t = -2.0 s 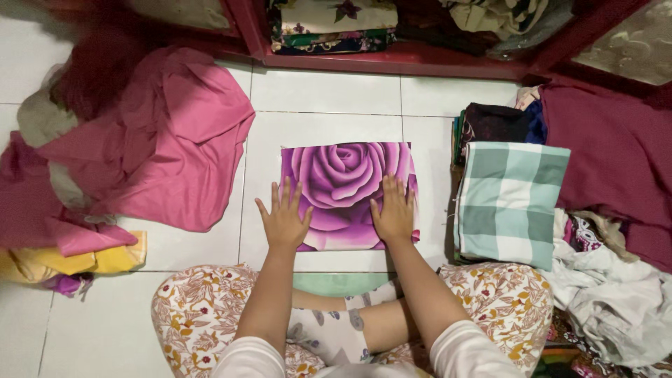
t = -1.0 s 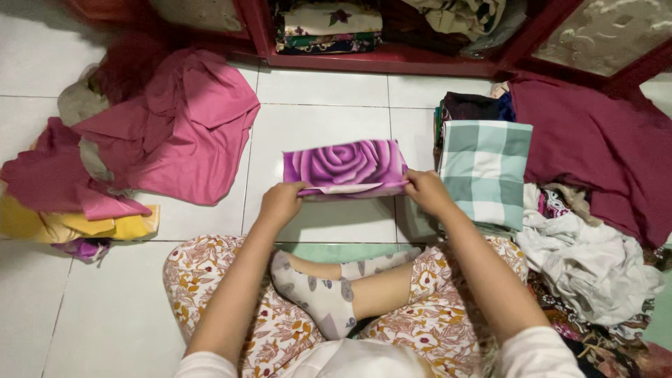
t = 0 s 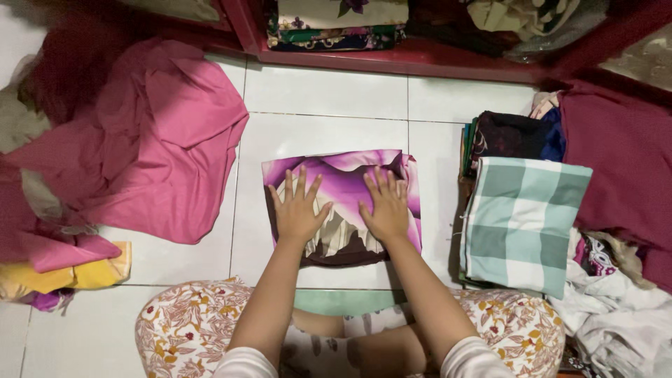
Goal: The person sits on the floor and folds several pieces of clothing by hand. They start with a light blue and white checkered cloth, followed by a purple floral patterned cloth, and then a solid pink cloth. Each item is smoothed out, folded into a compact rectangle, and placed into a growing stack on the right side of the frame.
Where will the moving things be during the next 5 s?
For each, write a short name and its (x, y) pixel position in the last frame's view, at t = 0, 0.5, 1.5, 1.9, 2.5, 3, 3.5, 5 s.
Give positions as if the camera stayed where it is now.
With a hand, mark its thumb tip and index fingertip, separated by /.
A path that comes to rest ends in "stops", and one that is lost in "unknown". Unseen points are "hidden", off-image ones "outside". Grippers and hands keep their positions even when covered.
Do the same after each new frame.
purple floral cloth: (342, 207) (340, 199) (338, 201) (349, 207) (339, 209) (330, 194) (335, 193) (409, 206)
light blue and white checkered cloth: (524, 224) (524, 224) (524, 224) (524, 224) (524, 224) (524, 224) (524, 224) (527, 201)
left hand: (332, 204)/(320, 174) (327, 198)/(303, 172) (292, 226)/(302, 217) (300, 216)/(297, 221) (290, 216)/(278, 206) (335, 210)/(318, 175) (332, 201)/(302, 169) (406, 227)/(392, 194)
right hand: (360, 202)/(366, 172) (379, 200)/(401, 172) (392, 215)/(382, 204) (399, 208)/(410, 193) (396, 211)/(384, 190) (337, 202)/(334, 178) (346, 179)/(363, 151) (505, 247)/(513, 226)

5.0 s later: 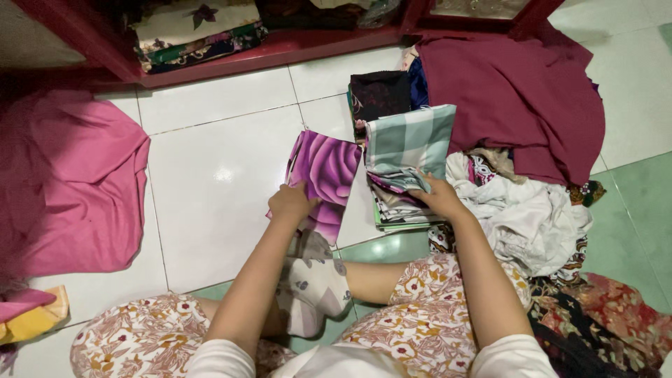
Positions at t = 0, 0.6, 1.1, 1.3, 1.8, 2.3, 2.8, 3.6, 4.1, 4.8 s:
purple floral cloth: (322, 183) (328, 185) (402, 148) (443, 145) (405, 225) (334, 191) stops
light blue and white checkered cloth: (410, 145) (408, 143) (551, 147) (585, 146) (426, 155) (429, 147) (416, 153) (381, 176) stops
solid pink pillowcase: (79, 184) (79, 184) (79, 184) (79, 184) (79, 184) (79, 184) (79, 184) (79, 184) (110, 190) (150, 250)
left hand: (322, 202)/(302, 177) (319, 195)/(312, 184) (383, 146)/(370, 112) (416, 162)/(396, 130) (388, 167)/(386, 170) (411, 167)/(418, 140) (406, 174)/(403, 145) (189, 245)/(168, 228) (134, 246)/(135, 241) (14, 362)/outside
right hand: (411, 192)/(415, 172) (418, 183)/(415, 180) (597, 170)/(572, 153) (636, 178)/(615, 157) (409, 213)/(408, 189) (439, 169)/(434, 150) (409, 160)/(414, 134) (290, 205)/(287, 180) (189, 248)/(173, 233) (170, 262)/(159, 251)

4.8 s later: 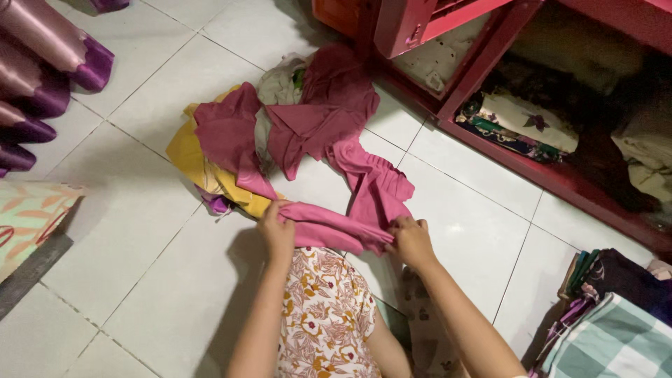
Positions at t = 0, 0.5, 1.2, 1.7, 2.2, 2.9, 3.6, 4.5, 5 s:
solid pink pillowcase: (352, 215) (340, 205) (348, 220) (360, 258) (353, 254) (442, 252) (424, 278) (418, 274) (423, 303)
heap of pink, yellow and white laundry: (262, 136) (280, 142) (295, 149) (308, 193) (309, 194) (315, 213) stops
left hand: (287, 217)/(287, 203) (266, 192)/(226, 169) (280, 230)/(278, 203) (264, 267)/(275, 258) (272, 247)/(275, 230) (331, 217)/(333, 214) (442, 318)/(443, 308) (320, 215)/(326, 199) (426, 317)/(452, 317)
right hand: (386, 246)/(386, 234) (334, 189)/(346, 155) (318, 200)/(323, 184) (307, 193)/(322, 160) (356, 220)/(358, 200) (559, 304)/(545, 297) (441, 336)/(470, 313) outside/(573, 377) outside/(485, 361)

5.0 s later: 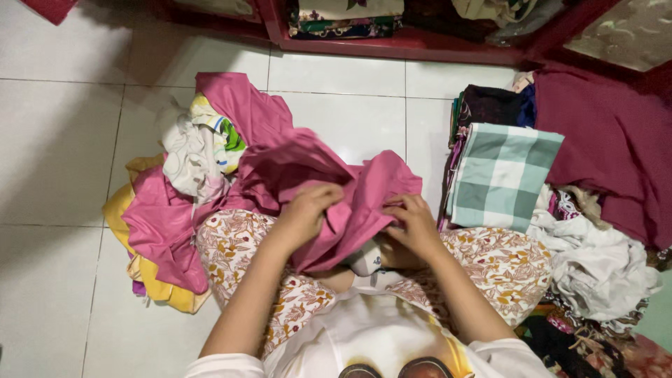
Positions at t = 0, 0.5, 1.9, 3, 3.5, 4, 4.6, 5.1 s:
solid pink pillowcase: (336, 200) (349, 198) (349, 200) (360, 181) (354, 122) (335, 148) (364, 183) (380, 108)
left hand: (320, 208)/(339, 195) (347, 228)/(347, 224) (380, 216)/(379, 212) (258, 174)/(259, 173) (279, 159)/(282, 162) (241, 171)/(242, 172) (249, 197)/(257, 184) (233, 108)/(230, 100)
right hand: (392, 227)/(386, 211) (407, 224)/(403, 216) (406, 234)/(401, 223) (468, 145)/(462, 143) (428, 187)/(424, 184) (414, 198)/(408, 193) (488, 178)/(483, 171) (531, 99)/(531, 89)

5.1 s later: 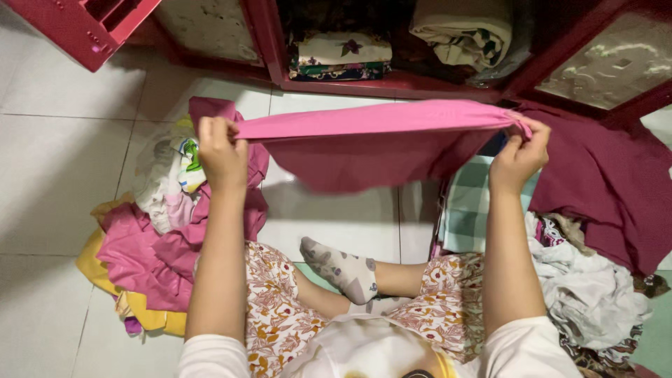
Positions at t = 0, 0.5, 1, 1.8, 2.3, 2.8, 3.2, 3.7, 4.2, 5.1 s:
solid pink pillowcase: (373, 142) (344, 223) (347, 126) (356, 179) (351, 178) (348, 186) (353, 194) (352, 196) (347, 184) (350, 181)
left hand: (235, 140)/(233, 133) (238, 204)/(253, 198) (246, 184)/(252, 180) (314, 208)/(315, 205) (326, 197)/(321, 174) (299, 188)/(280, 168) (350, 176)/(347, 154) (296, 162)/(277, 147) (321, 167)/(308, 145) (289, 227)/(282, 218)
right hand: (511, 134)/(511, 126) (448, 195)/(441, 195) (456, 176)/(454, 169) (406, 206)/(407, 200) (370, 195)/(382, 169) (389, 196)/(411, 177) (362, 170)/(360, 148) (394, 166)/(412, 148) (369, 168)/(384, 144) (421, 214)/(435, 205)

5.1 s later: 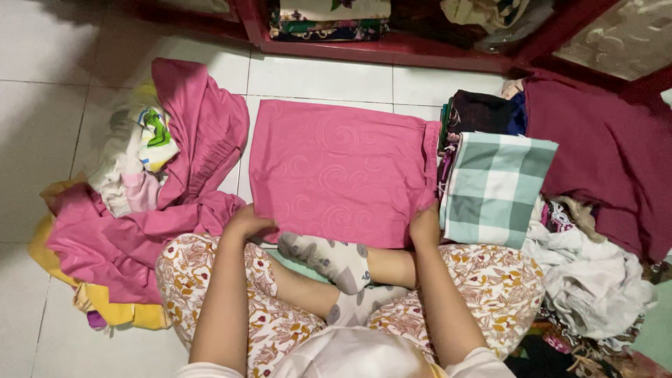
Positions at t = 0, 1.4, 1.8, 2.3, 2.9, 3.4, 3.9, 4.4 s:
solid pink pillowcase: (343, 174) (343, 200) (341, 154) (345, 152) (340, 163) (340, 166) (336, 161) (342, 162)
left hand: (276, 224)/(269, 214) (221, 156)/(223, 148) (308, 164)/(305, 144) (279, 169)/(263, 146) (259, 190)/(249, 176) (283, 181)/(269, 161) (291, 182)/(288, 160) (279, 192)/(278, 172)
right hand: (417, 210)/(432, 202) (480, 167)/(482, 158) (370, 161)/(376, 138) (363, 177)/(372, 154) (390, 194)/(404, 177) (378, 190)/(395, 165) (389, 190)/(405, 169) (356, 197)/(374, 169)

